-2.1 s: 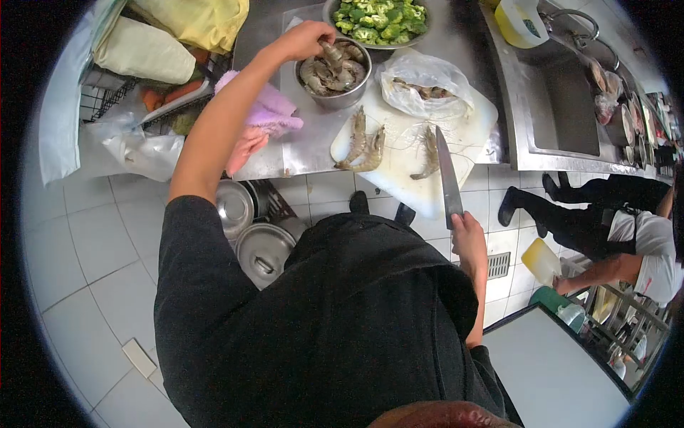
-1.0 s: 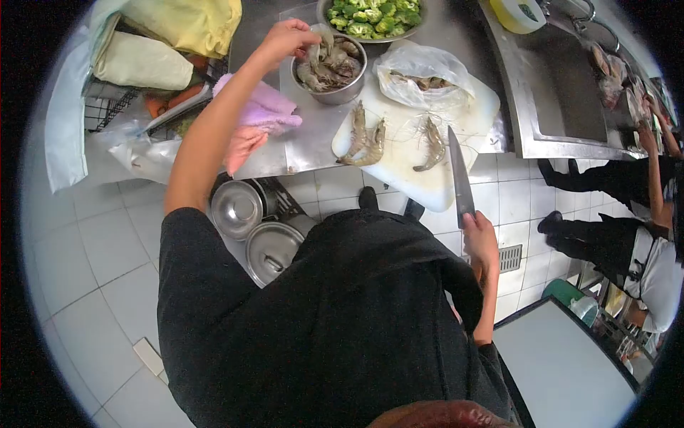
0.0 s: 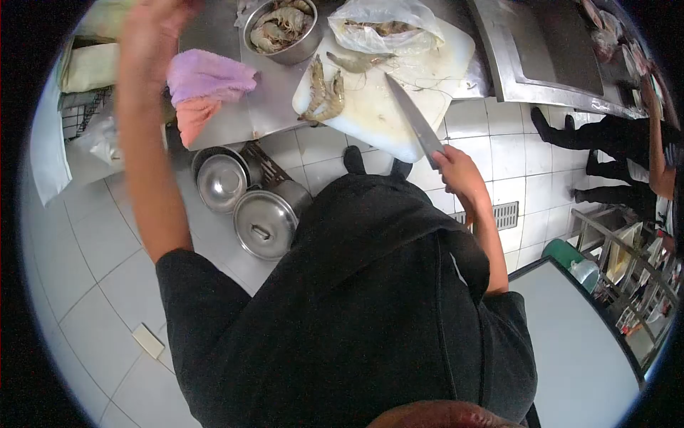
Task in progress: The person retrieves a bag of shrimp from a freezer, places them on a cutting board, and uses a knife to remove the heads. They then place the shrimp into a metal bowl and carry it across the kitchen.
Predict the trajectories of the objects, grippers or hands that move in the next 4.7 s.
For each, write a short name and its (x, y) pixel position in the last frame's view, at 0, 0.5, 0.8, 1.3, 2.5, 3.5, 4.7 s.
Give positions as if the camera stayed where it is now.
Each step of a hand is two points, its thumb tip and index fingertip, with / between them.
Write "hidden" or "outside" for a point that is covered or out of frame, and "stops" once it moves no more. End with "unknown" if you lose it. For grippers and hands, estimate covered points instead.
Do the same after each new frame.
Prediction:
chef's knife with orange handle: (420, 126) (494, 124) (461, 137) (445, 143) (448, 145) (449, 154) (459, 150)
handful of raw shrimp: (311, 8) (428, 62) (380, 108) (375, 108) (396, 105) hidden hidden
left hand: outside (425, 63)/(403, 50) (379, 107)/(363, 100) (375, 108)/(355, 101) (399, 118)/(398, 107) (398, 96)/(393, 81) (398, 96)/(393, 80)
right hand: (437, 154)/(439, 164) (496, 159)/(496, 164) (482, 177)/(485, 177) (472, 177)/(477, 175) (475, 175)/(480, 171) (472, 168)/(476, 181) (479, 158)/(481, 168)

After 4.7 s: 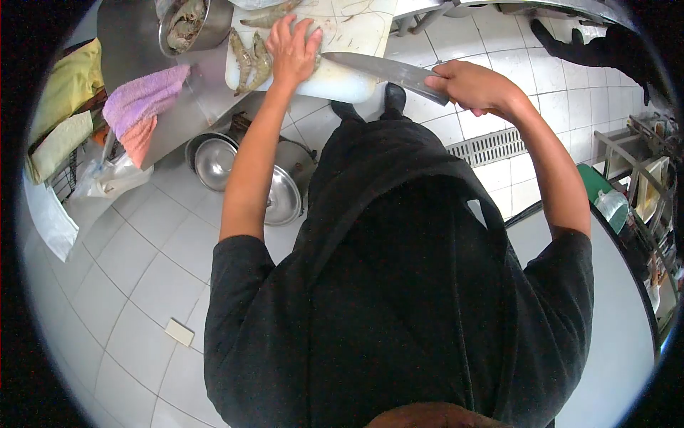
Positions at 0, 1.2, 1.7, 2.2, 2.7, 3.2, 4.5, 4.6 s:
chef's knife with orange handle: (402, 75) (405, 77) (415, 80) (408, 91) (411, 79) (402, 94) (410, 100) (409, 103)
handful of raw shrimp: hidden (324, 42) (330, 28) (331, 25) hidden hidden hidden hidden
left hand: (320, 34)/(311, 20) (319, 69)/(308, 56) (334, 33)/(325, 37) (332, 31)/(324, 36) (337, 20)/(336, 2) (338, 21)/(335, 3) (335, 18)/(317, 1) (330, 19)/(309, 5)
right hand: (430, 78)/(441, 91) (428, 85)/(435, 100) (431, 86)/(439, 99) (415, 96)/(424, 109) (426, 84)/(430, 95) (416, 102)/(423, 114) (418, 111)/(427, 123) (420, 116)/(428, 129)

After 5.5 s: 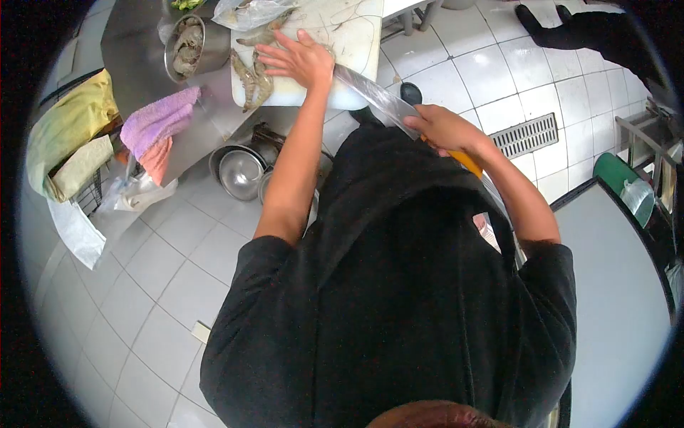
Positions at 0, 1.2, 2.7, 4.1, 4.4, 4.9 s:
chef's knife with orange handle: (393, 108) (385, 37) (337, 14) stops
handful of raw shrimp: hidden (293, 58) (234, 81) (214, 72) (457, 1) hidden
single raw shrimp: (260, 36) (260, 36) (249, 43) (284, 42) hidden hidden
left hand: (305, 32)/(275, 33) (306, 65)/(278, 63) (254, 88)/(226, 77) (207, 83)/(207, 50) outside unknown
right hand: (410, 120)/(419, 130) (425, 75)/(424, 59) (259, 52)/(249, 45) (271, 52)/(278, 31) (523, 0)/outside unknown

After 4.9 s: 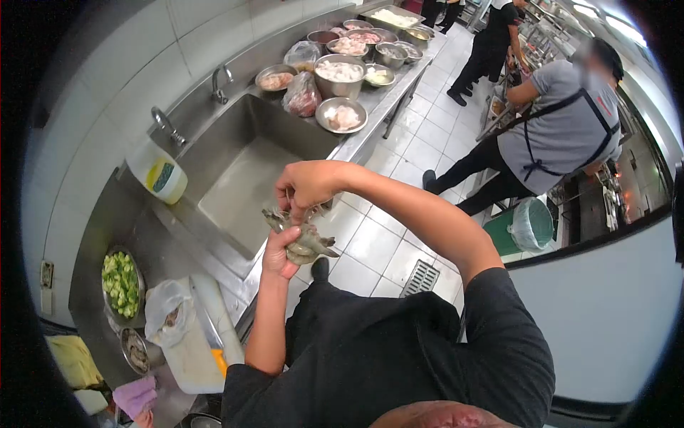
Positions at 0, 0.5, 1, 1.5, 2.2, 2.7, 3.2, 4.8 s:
handful of raw shrimp: (301, 238) (341, 105) (324, 120) (276, 147) (288, 165) (312, 162) (323, 134) (315, 97)
left hand: (295, 231)/(298, 209) (339, 103)/(337, 92) (325, 118)/(308, 112) (279, 147)/(258, 145) (284, 165)/(272, 166) (315, 162)/(300, 170) (309, 119)/(295, 132) (312, 93)/(299, 95)
right hand: (300, 224)/(290, 208) (367, 52)/(366, 50) (379, 25)/(376, 25) outside outside outside outside outside

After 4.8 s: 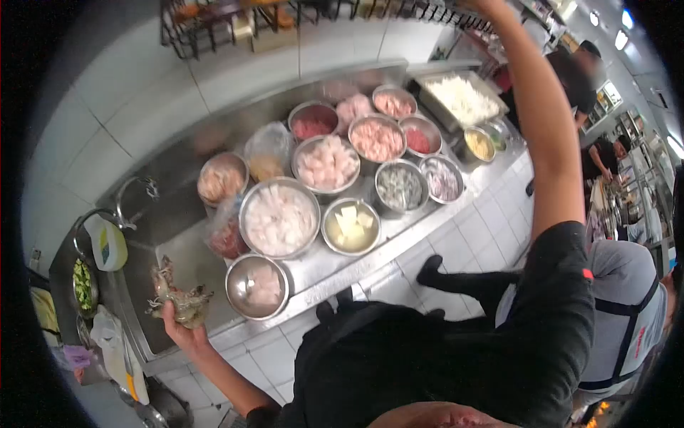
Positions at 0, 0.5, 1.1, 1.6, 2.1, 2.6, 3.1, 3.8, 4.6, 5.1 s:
handful of raw shrimp: (180, 297) (190, 345) (192, 355) (184, 350) (171, 337) (389, 310) (534, 319) (572, 321) (556, 320) (549, 331)
stainless steel mixing bowl: hidden hidden hidden hidden (311, 229) (366, 309) (534, 317) (572, 322) (556, 320) (549, 331)
left hand: (166, 302)/(165, 286) (179, 350)/(173, 335) (184, 357)/(173, 347) (178, 354)/(164, 340) (182, 348)/(156, 309) (378, 332)/(391, 297) (557, 317)/(558, 312) (596, 301)/(595, 299) (576, 306)/(575, 307) (571, 308)/(570, 309)
right hand: outside outside outside outside (367, 228)/(376, 222) (396, 321)/(395, 309) (532, 333)/(535, 327) (566, 334)/(567, 335) (554, 317)/(551, 323) (544, 328)/(543, 332)

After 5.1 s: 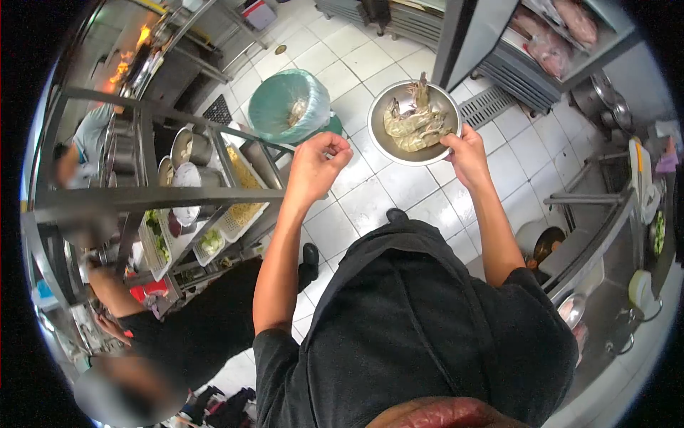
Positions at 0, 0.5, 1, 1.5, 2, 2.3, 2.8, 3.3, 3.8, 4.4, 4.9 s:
handful of raw shrimp: (416, 123) (436, 121) (442, 115) (426, 113) (348, 105) (308, 98) (265, 98) (261, 87) (256, 86) (252, 95) (259, 98)
stainless steel mixing bowl: (415, 122) (435, 120) (441, 114) (424, 113) (347, 104) (307, 98) (265, 97) (260, 87) (255, 85) (251, 94) (259, 98)
left hand: (347, 153)/(345, 150) (401, 144)/(392, 140) (405, 130)/(397, 126) (370, 151)/(365, 150) (256, 175)/(256, 175) (241, 169)/(239, 167) (222, 162)/(222, 163) (231, 160)/(232, 164) (231, 163)/(232, 167) (227, 176)/(228, 179) (229, 179)/(230, 183)
right hand: (442, 137)/(442, 129) (466, 131)/(462, 120) (475, 124)/(471, 112) (461, 120)/(455, 109) (383, 105)/(380, 95) (339, 95)/(337, 89) (289, 84)/(286, 80) (281, 69)/(279, 67) (276, 68)/(272, 65) (271, 74)/(265, 72) (281, 79)/(273, 78)

